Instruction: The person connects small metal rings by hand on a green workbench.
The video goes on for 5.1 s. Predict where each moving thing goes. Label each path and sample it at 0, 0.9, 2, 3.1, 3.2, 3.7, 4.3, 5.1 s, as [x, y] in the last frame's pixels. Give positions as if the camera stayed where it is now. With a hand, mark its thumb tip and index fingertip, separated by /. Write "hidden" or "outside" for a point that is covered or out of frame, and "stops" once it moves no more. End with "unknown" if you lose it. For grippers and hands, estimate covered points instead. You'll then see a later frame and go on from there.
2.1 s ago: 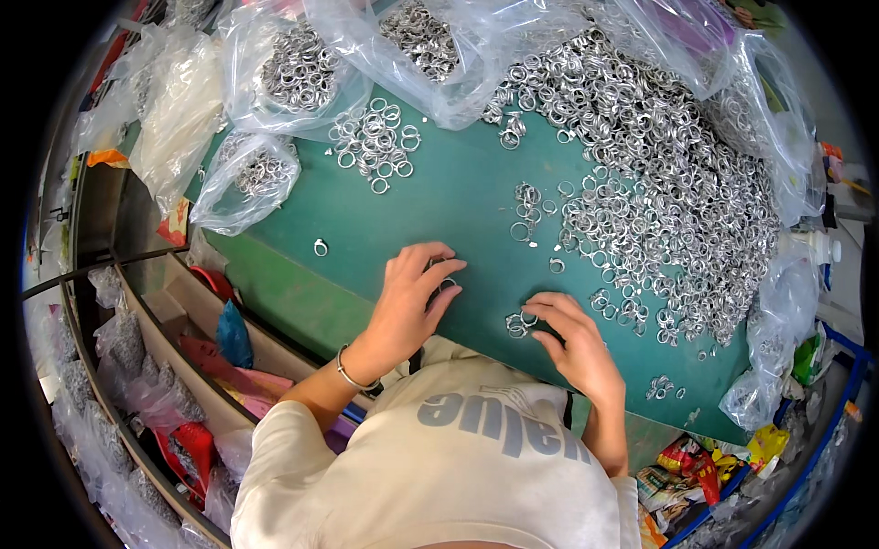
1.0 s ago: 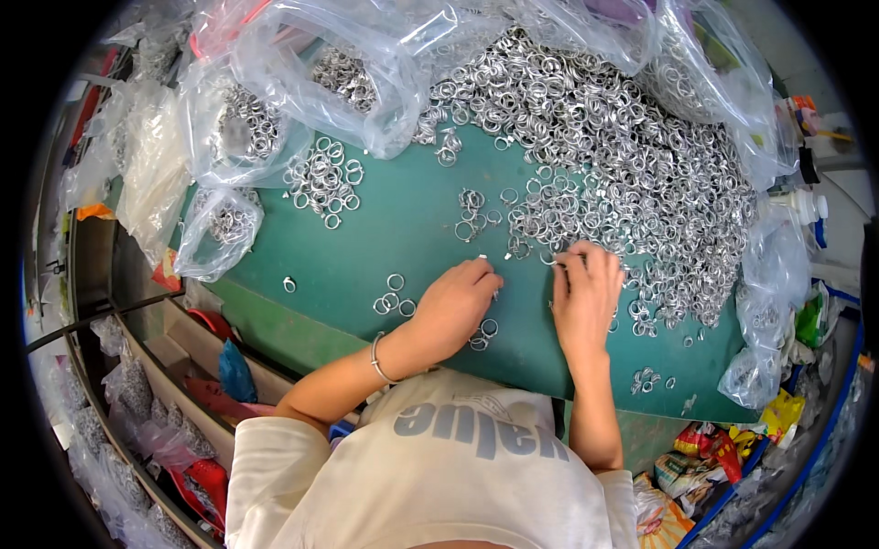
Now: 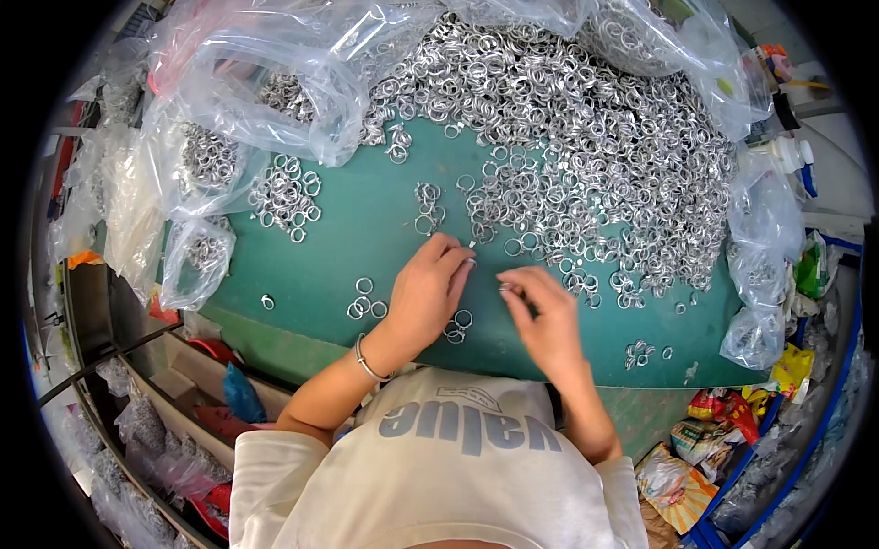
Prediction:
silver metal ring: hidden hidden hidden [420, 233] [421, 263] [412, 231] hidden hidden
left hand: [465, 266]/[468, 253] [426, 252]/[426, 236] [427, 225]/[429, 206] [412, 237]/[414, 225] [413, 259]/[415, 247] [406, 227]/[409, 219] [335, 210]/[335, 198] [391, 308]/[393, 286]
right hand: [514, 292]/[512, 274] [511, 273]/[513, 271] [500, 225]/[500, 206] [453, 258]/[442, 243] [448, 268]/[439, 252] [472, 188]/[470, 175] [463, 209]/[464, 190] [467, 234]/[463, 217]

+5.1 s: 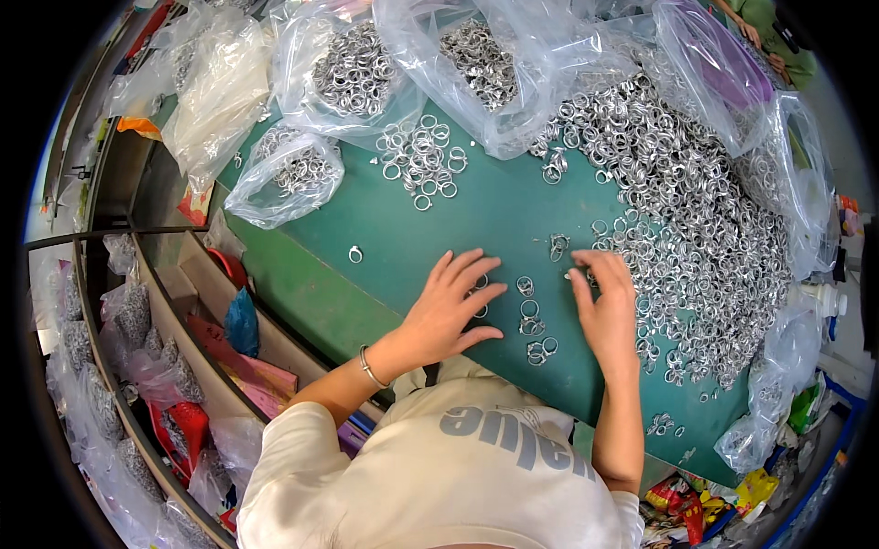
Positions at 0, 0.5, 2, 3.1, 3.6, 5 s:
left hand: [480, 309]/[496, 291] [479, 280]/[490, 253] [549, 323]/[569, 294] [574, 239]/[585, 227] [562, 255]/[584, 235] [591, 287]/[604, 280]
right hand: [580, 272]/[583, 256] [557, 256]/[570, 235] [564, 306]/[555, 295] [621, 289]/[637, 266] [601, 269]/[608, 260] [601, 295]/[607, 280]

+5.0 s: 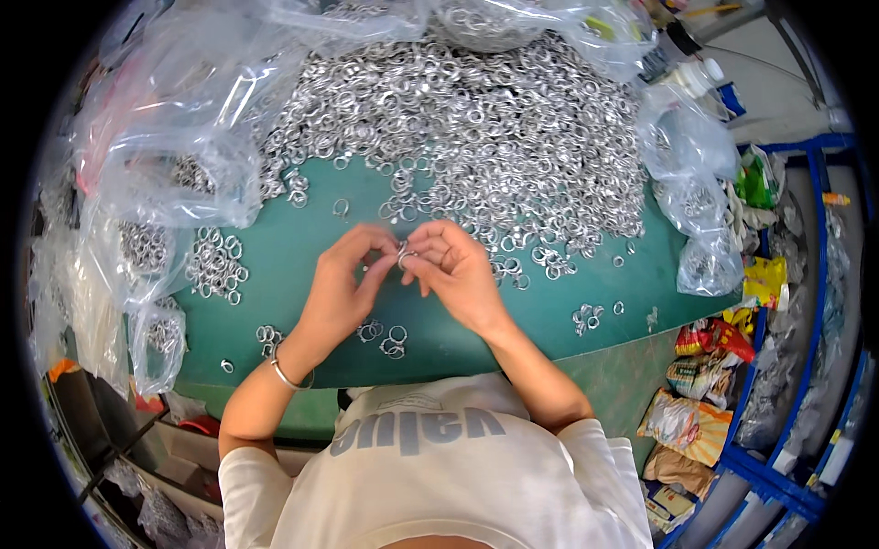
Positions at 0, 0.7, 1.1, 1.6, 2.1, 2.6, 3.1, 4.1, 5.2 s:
silver metal ring: [404, 255] [618, 309] [645, 301] [652, 299] stops
silver metal ring: [618, 307] [618, 307] [618, 307] [636, 268] [516, 313] [506, 311] hidden hidden hidden
left hand: [390, 262]/[393, 249] [463, 295]/[476, 273] [472, 299]/[491, 277] [466, 265]/[482, 245] [465, 285]/[485, 264] [491, 294]/[504, 270] [483, 341]/[492, 320] [497, 270]/[498, 253] [497, 263]/[504, 259]
right hand: [406, 260]/[404, 244] [618, 304]/[622, 301] [639, 296]/[644, 295] [610, 263]/[619, 258] [529, 311]/[534, 298] [558, 310]/[565, 300] [530, 324]/[539, 307] [571, 255]/[571, 236] [558, 257]/[571, 230]

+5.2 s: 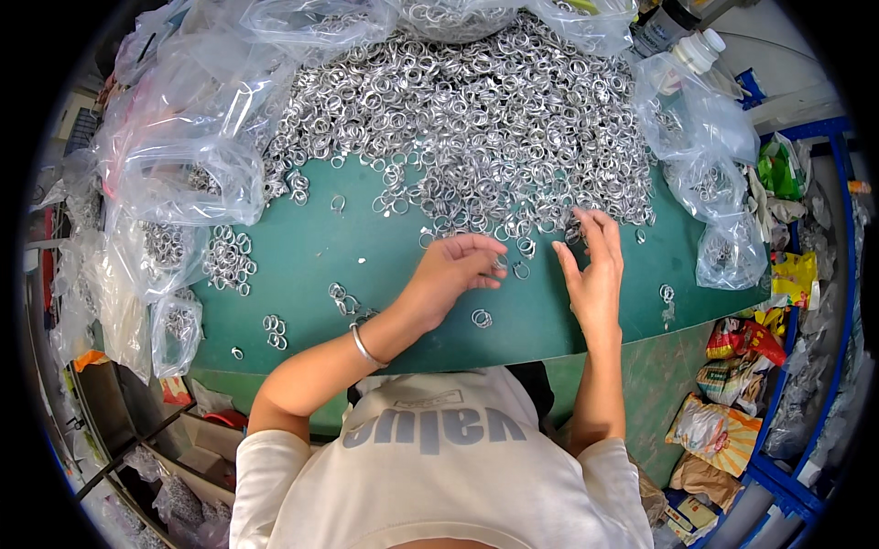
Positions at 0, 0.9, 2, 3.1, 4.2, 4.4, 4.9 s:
silver metal ring: hidden hidden hidden [510, 231] [405, 312] [344, 315] [337, 326]
left hand: [492, 253]/[501, 250] [499, 265]/[511, 249] [501, 226]/[508, 191] [453, 244]/[464, 220] [391, 304]/[401, 297] [340, 315]/[346, 306] [327, 331]/[332, 321]
right hand: [559, 247]/[570, 218] [580, 250]/[604, 225] [511, 210]/[520, 181] [515, 242]/[509, 233] [435, 309]/[427, 291] [433, 310]/[423, 295] [396, 321]/[383, 304]

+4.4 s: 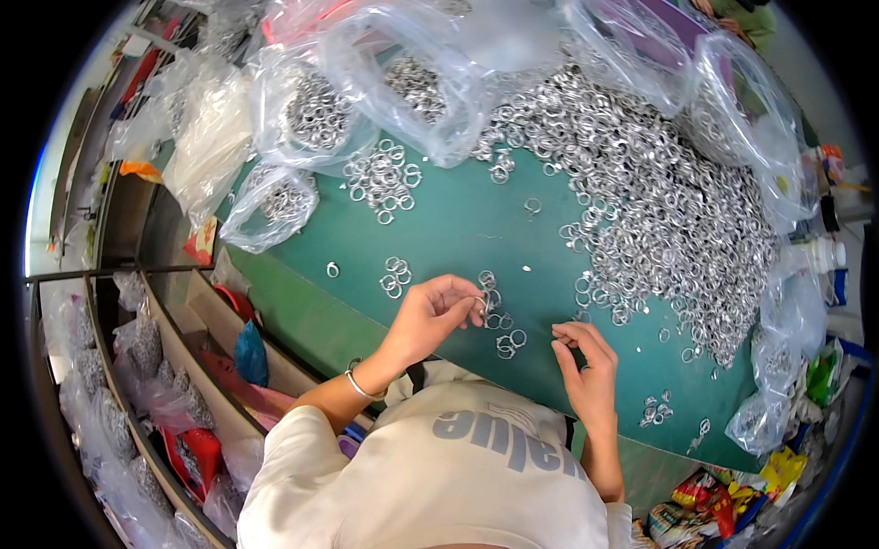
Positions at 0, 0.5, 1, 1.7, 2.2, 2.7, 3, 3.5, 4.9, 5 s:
silver metal ring: [479, 303] [468, 310] [484, 321] [464, 263] [449, 225] stops
silver metal ring: [532, 206] [532, 206] [532, 206] [532, 206] [532, 206] [532, 206] [532, 208] [554, 284] hidden hidden
left hand: [472, 300]/[481, 295] [453, 307]/[462, 301] [478, 318]/[490, 312] [456, 235]/[469, 219] [481, 321]/[510, 301] [522, 233]/[532, 210] [530, 220]/[532, 208] [544, 286]/[550, 279] [566, 299]/[571, 286] [578, 298]/[586, 277]
right hand: [556, 344]/[558, 327] [523, 336]/[522, 315] [506, 337]/[506, 329] [521, 310]/[518, 289] [531, 335]/[524, 314] [585, 292]/[592, 282] [615, 300]/[616, 296] [617, 310]/[622, 303] [602, 291]/[611, 274] [618, 299]/[623, 293]

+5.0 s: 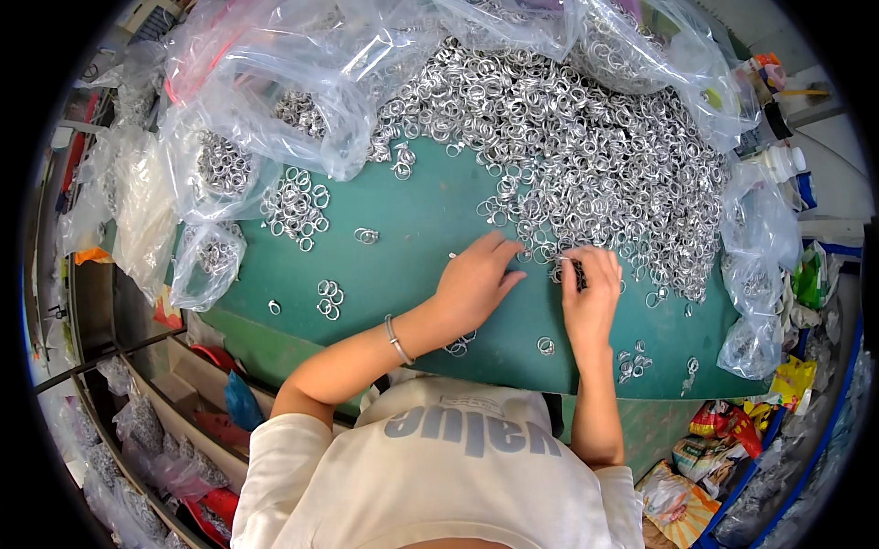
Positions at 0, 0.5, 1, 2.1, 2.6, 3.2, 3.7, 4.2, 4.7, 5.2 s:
silver metal ring: hidden hidden hidden hidden hidden [708, 322] [687, 308] [691, 279] [679, 167] hidden
handful of silver rings: hidden [497, 276] [500, 289] [503, 289] [501, 289] [500, 290] [497, 295] [491, 295] [485, 295] [453, 253]
left hand: [517, 273]/[520, 250] [508, 262]/[517, 260] [503, 260]/[524, 278] [508, 260]/[533, 266] [512, 277]/[526, 268] [514, 266]/[525, 269] [514, 272]/[525, 278] [519, 281]/[530, 290] [505, 271]/[519, 267] [480, 251]/[483, 235]
right hand: [561, 264]/[564, 256] [558, 278]/[554, 269] [560, 268]/[563, 258] [501, 302]/[511, 294] [621, 312]/[635, 308] [713, 332]/[714, 314] [696, 315]/[687, 299] [689, 289]/[705, 272] [673, 182]/[680, 164] [559, 239]/[562, 206]

